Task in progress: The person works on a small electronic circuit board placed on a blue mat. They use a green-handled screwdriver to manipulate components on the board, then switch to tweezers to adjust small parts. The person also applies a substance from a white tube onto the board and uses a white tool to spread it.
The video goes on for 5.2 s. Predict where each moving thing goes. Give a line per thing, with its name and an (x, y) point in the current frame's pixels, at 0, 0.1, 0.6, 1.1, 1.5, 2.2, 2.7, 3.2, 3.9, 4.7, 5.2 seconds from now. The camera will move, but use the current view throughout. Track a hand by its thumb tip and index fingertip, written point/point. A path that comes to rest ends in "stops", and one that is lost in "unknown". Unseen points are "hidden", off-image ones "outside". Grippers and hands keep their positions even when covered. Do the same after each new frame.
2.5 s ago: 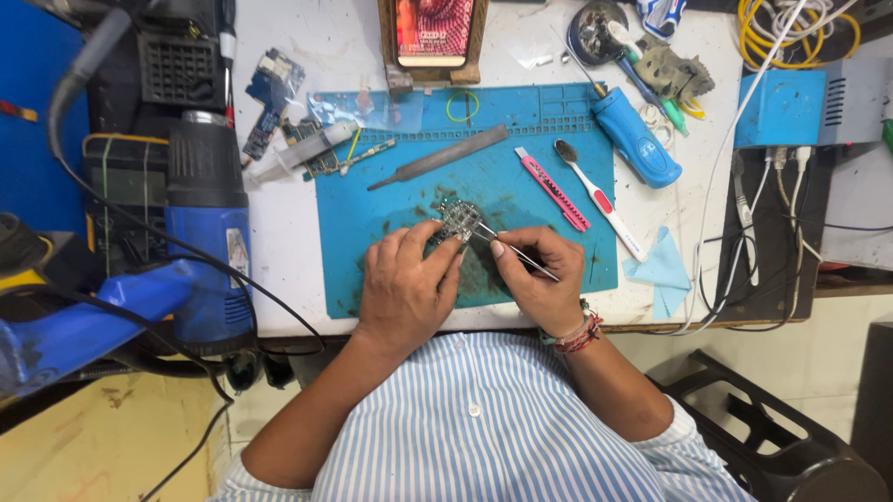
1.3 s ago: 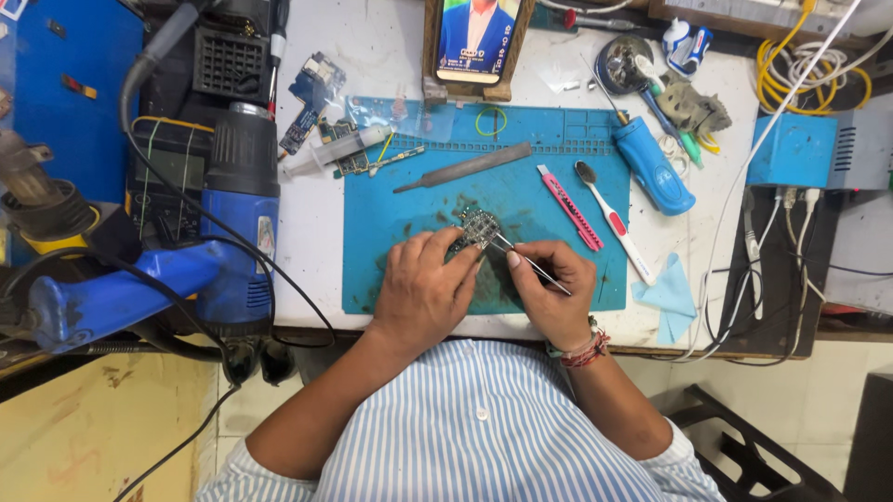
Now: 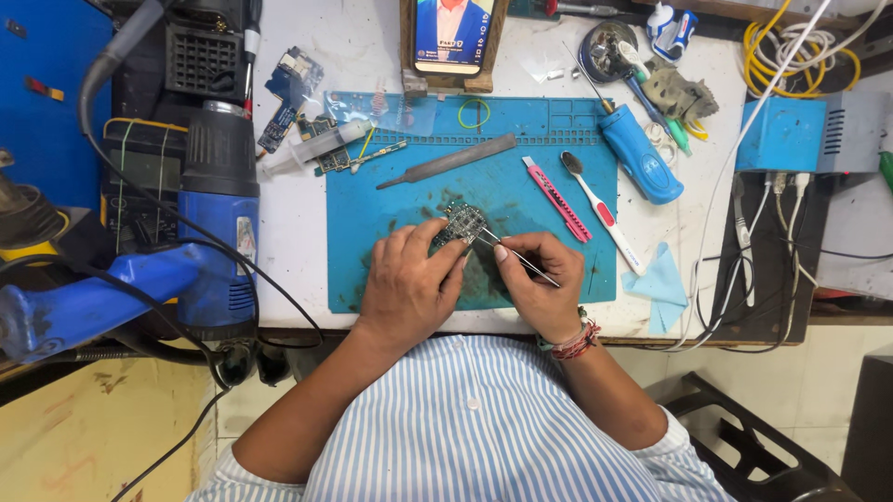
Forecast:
metal tweezers: (520, 258) (520, 258) (519, 258) (544, 217) (606, 191) stops
white and red toothbrush: (603, 211) (603, 211) (603, 211) (603, 211) (607, 215) (594, 228) (538, 256) (516, 253) (528, 245) (541, 247) (511, 242)
left hand: (462, 265)/(462, 241) (462, 265)/(462, 241) (462, 266)/(460, 241) (461, 265)/(461, 244) (461, 267)/(452, 235) (450, 267)/(445, 203) (453, 263)/(451, 208) stops
right hand: (502, 249)/(506, 244) (502, 250)/(506, 245) (503, 251)/(505, 246) (532, 232)/(555, 202) (600, 212)/(617, 202) (556, 224)/(567, 201) (517, 259)/(500, 245) (513, 261)/(488, 249) (520, 255)/(493, 240) (517, 257)/(489, 245) (505, 249)/(481, 235)

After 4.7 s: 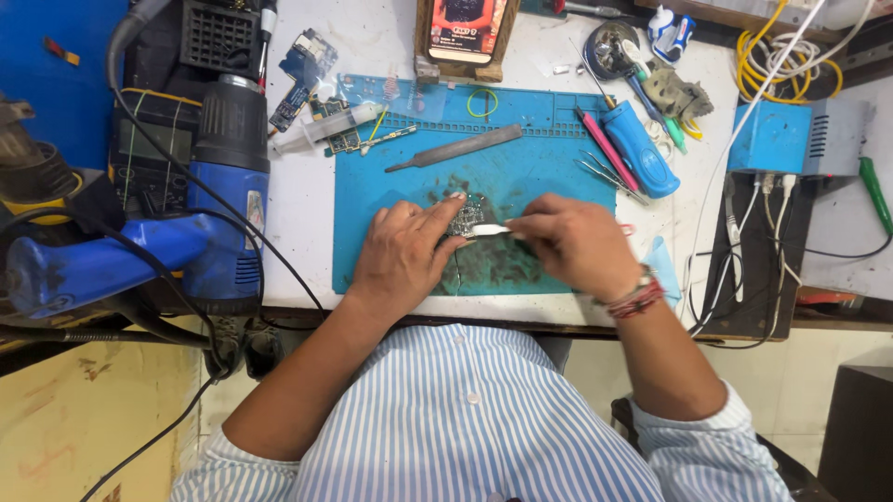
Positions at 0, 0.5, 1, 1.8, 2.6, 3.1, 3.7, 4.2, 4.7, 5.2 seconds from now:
small circuit board: (469, 216) (470, 214) (470, 216) (469, 216) (461, 210) (459, 226) stops
white and red toothbrush: (548, 230) (520, 224) (533, 224) (518, 233) (550, 70) (538, 225) (541, 237) (531, 253) (530, 239) (534, 237)
left hand: (463, 242)/(460, 194) (466, 243)/(462, 191) (465, 243)/(460, 193) (464, 245)/(459, 196) (459, 247)/(454, 187) (463, 255)/(460, 191) stops
right hand: (524, 240)/(498, 227) (513, 231)/(491, 217) (513, 240)/(489, 226) (508, 239)/(487, 229) (526, 71)/(514, 24) (514, 221)/(506, 201) (499, 241)/(487, 216) (485, 233)/(482, 219) (472, 228)/(471, 220) (476, 233)/(472, 225)

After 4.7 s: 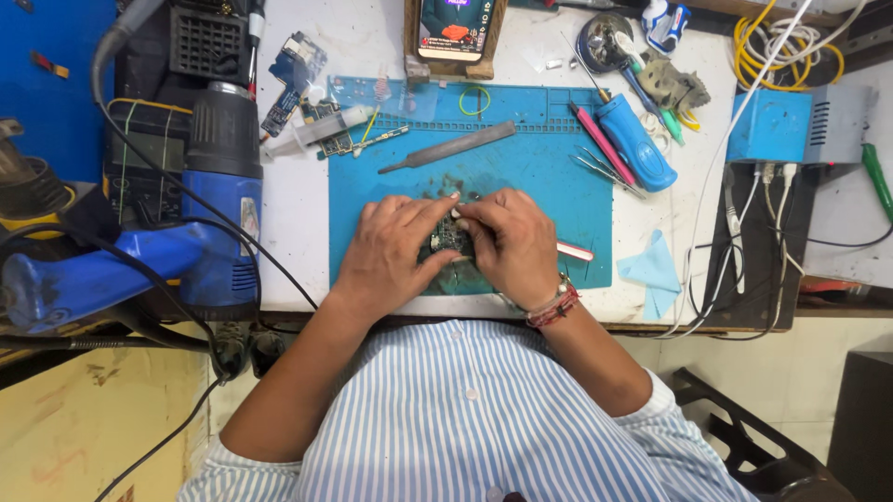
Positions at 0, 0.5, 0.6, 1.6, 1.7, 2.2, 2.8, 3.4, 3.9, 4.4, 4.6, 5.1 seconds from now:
white and red toothbrush: (523, 236) (527, 234) (526, 226) (525, 252) (524, 253) (527, 241) (522, 258) (521, 264) (522, 260) (521, 255) (520, 243) (519, 244)
right hand: (466, 226)/(464, 219) (469, 232)/(466, 224) (470, 227)/(467, 219) (466, 243)/(464, 234) (466, 244)/(467, 237) (469, 231)/(470, 224) (465, 238)/(465, 233) (461, 242)/(462, 237) (466, 239)/(467, 233) (463, 237)/(464, 232) (464, 225)/(466, 219) (461, 230)/(461, 224)

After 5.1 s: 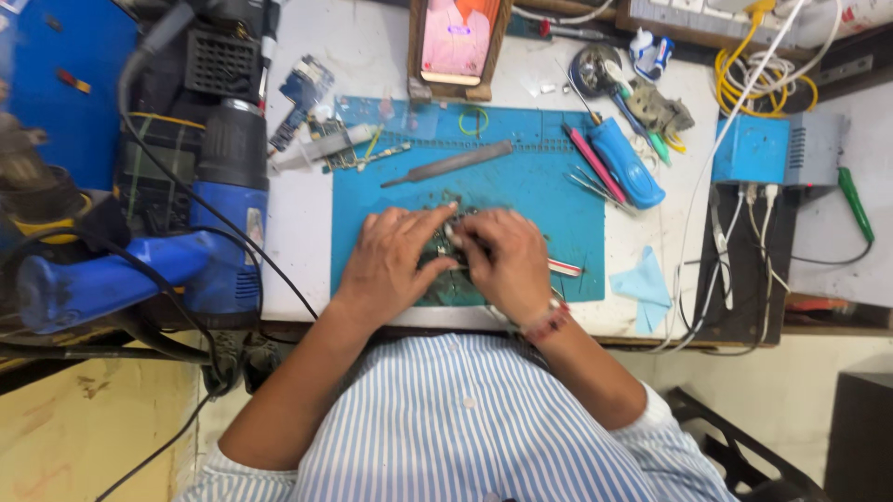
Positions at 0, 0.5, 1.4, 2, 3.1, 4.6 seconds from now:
white and red toothbrush: (516, 252) (515, 259) (558, 282) (526, 265) (519, 256) hidden
left hand: (452, 266)/(451, 204) (451, 271)/(436, 187) (464, 269)/(455, 207) (465, 264)/(451, 225) stops
right hand: (461, 239)/(461, 234) (454, 244)/(454, 239) (515, 256)/(519, 247) (475, 244)/(480, 237) (467, 223)/(473, 221) (437, 133)/(437, 108)

